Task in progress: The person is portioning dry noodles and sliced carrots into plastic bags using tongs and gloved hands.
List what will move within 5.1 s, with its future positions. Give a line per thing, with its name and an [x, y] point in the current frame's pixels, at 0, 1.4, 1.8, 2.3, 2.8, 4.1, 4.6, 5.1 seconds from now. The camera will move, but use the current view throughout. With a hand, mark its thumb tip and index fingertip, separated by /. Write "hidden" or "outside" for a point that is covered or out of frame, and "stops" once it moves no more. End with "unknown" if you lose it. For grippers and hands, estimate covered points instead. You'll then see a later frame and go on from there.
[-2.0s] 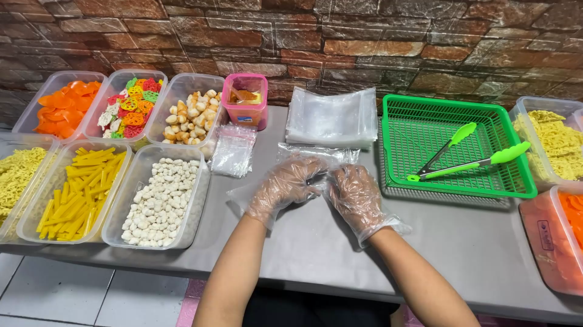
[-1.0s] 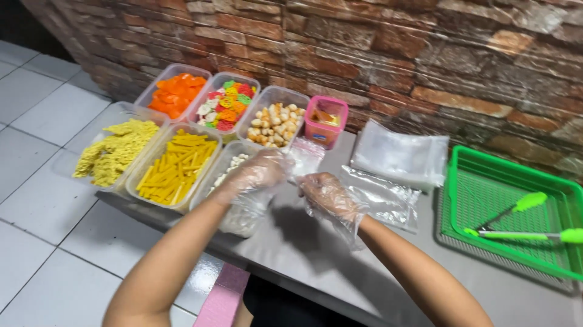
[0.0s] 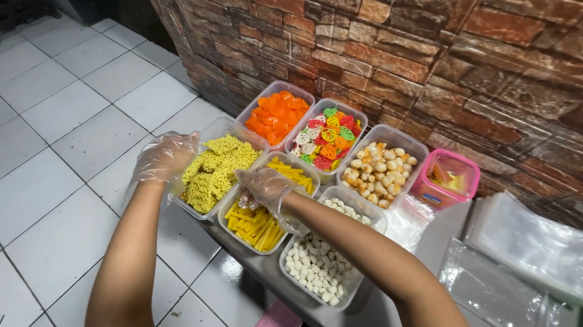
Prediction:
clear tub of dry noodles: [215, 170] [227, 164] [278, 199] [352, 247] [427, 290] outside outside outside
clear plastic bag: [496, 295] [496, 295] [496, 295] [496, 295] [496, 295] [496, 295] [492, 283] [536, 303]
left hand: [199, 128]/[190, 145] [181, 156]/[193, 145] [244, 169]/[244, 160] [312, 208]/[314, 193] [367, 254]/[371, 236] [415, 301]/[423, 289] [398, 280]/[409, 277] [401, 278]/[407, 280]
right hand: [238, 175]/[239, 191] [261, 170]/[259, 185] [313, 200]/[311, 221] [404, 247]/[400, 271] [497, 308]/outside outside/[546, 320] outside/[538, 314] outside

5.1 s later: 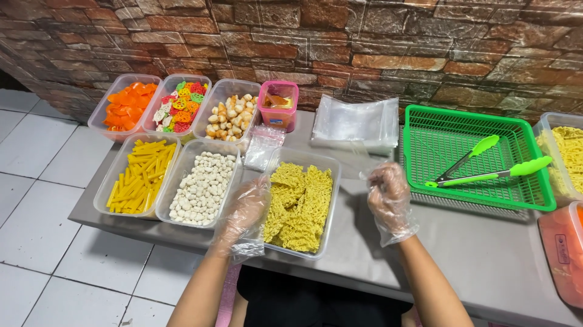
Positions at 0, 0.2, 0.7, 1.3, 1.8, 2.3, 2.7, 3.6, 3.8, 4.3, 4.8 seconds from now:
clear tub of dry noodles: [299, 204] [310, 194] [326, 172] [331, 173] [333, 165] stops
clear plastic bag: [342, 159] [344, 138] [334, 123] [327, 117] [323, 132] [324, 146] [329, 149] [323, 141] [321, 143] stops
left hand: [252, 184]/[257, 183] [262, 179]/[262, 172] [292, 156]/[301, 158] [290, 170]/[296, 155] [312, 167]/[313, 151] [325, 179]/[343, 117] [346, 191]/[346, 117] [335, 176]/[336, 125] [329, 176]/[337, 135] [323, 175]/[333, 135] [330, 169]/[334, 125]
right hand: [376, 178]/[369, 182] [385, 159]/[377, 163] [365, 134]/[367, 135] [362, 124]/[364, 125] [349, 129]/[359, 135] [345, 131]/[359, 138] [346, 132]/[345, 129] [342, 133]/[338, 138] [338, 141]/[322, 141] [337, 152]/[314, 142] [446, 156]/[479, 135]

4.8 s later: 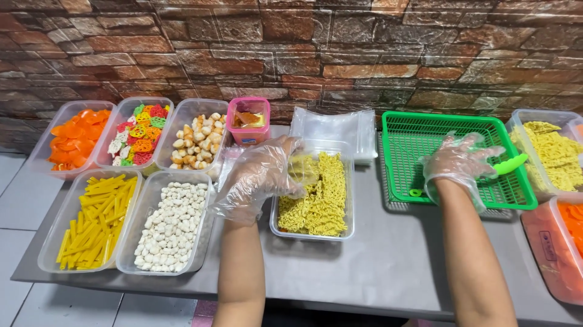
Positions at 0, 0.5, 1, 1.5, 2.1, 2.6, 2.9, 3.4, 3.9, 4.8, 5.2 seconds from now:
clear plastic bag: [296, 168] [297, 170] [296, 170] [295, 168] [288, 166] [274, 163] stops
green-tipped tongs: [465, 171] [461, 169] [436, 167] [436, 167] [418, 148] [357, 162] [344, 147] [347, 152] [345, 154] [358, 145] [357, 142]
left hand: [306, 194]/[306, 143] [311, 194]/[306, 144] [310, 194]/[308, 145] [306, 193]/[304, 147] [292, 194]/[295, 144] [294, 195]/[279, 137] [293, 192]/[275, 134] [290, 193]/[276, 137] [288, 194]/[278, 139] [291, 198]/[287, 145] [290, 196]/[285, 139]
right hand: [424, 160]/[453, 136] [423, 166]/[457, 147] [417, 161]/[440, 150] [424, 160]/[470, 146] [423, 167]/[432, 126] [360, 173]/[351, 167] [341, 169]/[326, 166] [340, 173]/[325, 169] [338, 168]/[325, 166] [342, 162]/[341, 159] [358, 154]/[354, 162]

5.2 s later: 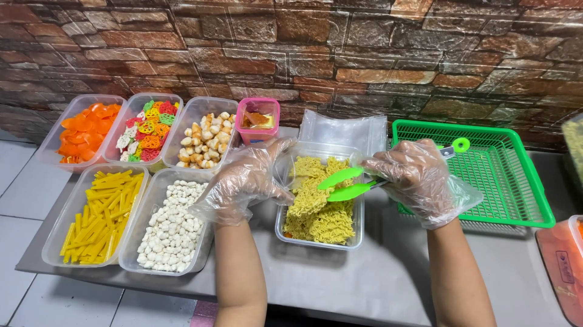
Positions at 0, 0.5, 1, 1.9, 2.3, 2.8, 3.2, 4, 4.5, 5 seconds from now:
clear plastic bag: [283, 170] [283, 170] [283, 169] [286, 170] [286, 171] [294, 174] [297, 175] [292, 172] stops
green-tipped tongs: [387, 169] [371, 179] [368, 180] [417, 161] [394, 173] [383, 174] [377, 172] [393, 177] [411, 168] [412, 167]
block of dry noodles: [308, 199] [300, 214] [300, 213] [322, 161] [313, 169] [317, 179] [321, 184] [315, 178] [322, 175] [316, 169]
left hand: [298, 205]/[295, 145] [299, 201]/[293, 143] [294, 201]/[292, 145] [298, 204]/[295, 148] [298, 205]/[296, 147] [299, 210]/[316, 151] [304, 218]/[321, 162] [304, 204]/[304, 156] [307, 201]/[295, 144] [306, 214]/[300, 146]
right hand: [371, 165]/[366, 173] [351, 178]/[341, 176] [353, 181]/[350, 181] [392, 151]/[383, 147] [370, 172]/[360, 169] [360, 175]/[353, 173] [362, 174]/[353, 171] [379, 191]/[362, 155] [392, 177]/[371, 156] [389, 165]/[360, 160]

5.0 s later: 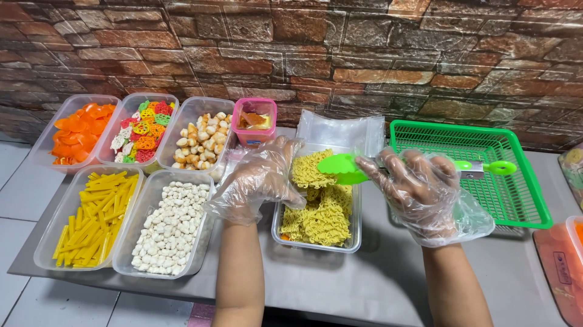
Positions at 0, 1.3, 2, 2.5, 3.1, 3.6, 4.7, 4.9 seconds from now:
green-tipped tongs: [410, 168] [393, 176] [392, 174] [395, 174] [393, 172] [401, 171] [406, 176] [404, 176]
left hand: [304, 215]/[298, 146] [311, 207]/[304, 145] [300, 203]/[289, 139] [297, 204]/[292, 140] [308, 205]/[300, 139] [296, 204]/[305, 151] [306, 211]/[295, 142] [302, 213]/[289, 151]
right hand: [387, 166]/[358, 160] [375, 169]/[344, 160] [378, 164]/[347, 154] [377, 164]/[350, 155] [373, 163]/[349, 158] [381, 164]/[362, 153] [381, 163]/[362, 157] [375, 163]/[360, 157]

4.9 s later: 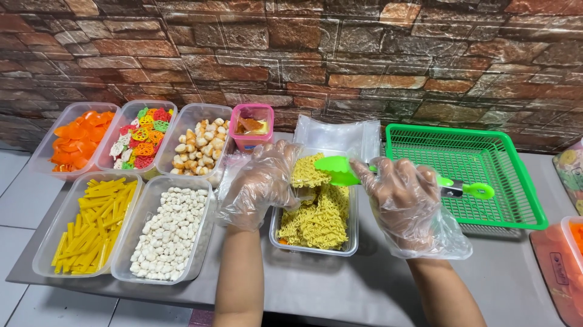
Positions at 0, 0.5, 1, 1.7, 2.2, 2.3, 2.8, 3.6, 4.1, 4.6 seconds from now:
green-tipped tongs: [399, 179] [393, 181] [401, 174] [400, 180] [397, 179] [398, 180] [399, 181] [391, 175] [383, 181] [382, 182]
left hand: [299, 217]/[286, 155] [299, 220]/[291, 147] [311, 218]/[301, 145] [307, 210]/[300, 146] [312, 209]/[301, 144] [315, 208]/[306, 141] [317, 201]/[306, 135] [294, 206]/[290, 143] [304, 207]/[299, 147] [307, 209]/[303, 156]
right hand: [370, 166]/[356, 161] [369, 171]/[344, 163] [373, 163]/[353, 157] [369, 169]/[352, 159] [374, 166]/[349, 157] [375, 166]/[348, 157] [367, 166]/[361, 161] [363, 162]/[350, 158] [361, 172]/[337, 163] [365, 173]/[342, 167]

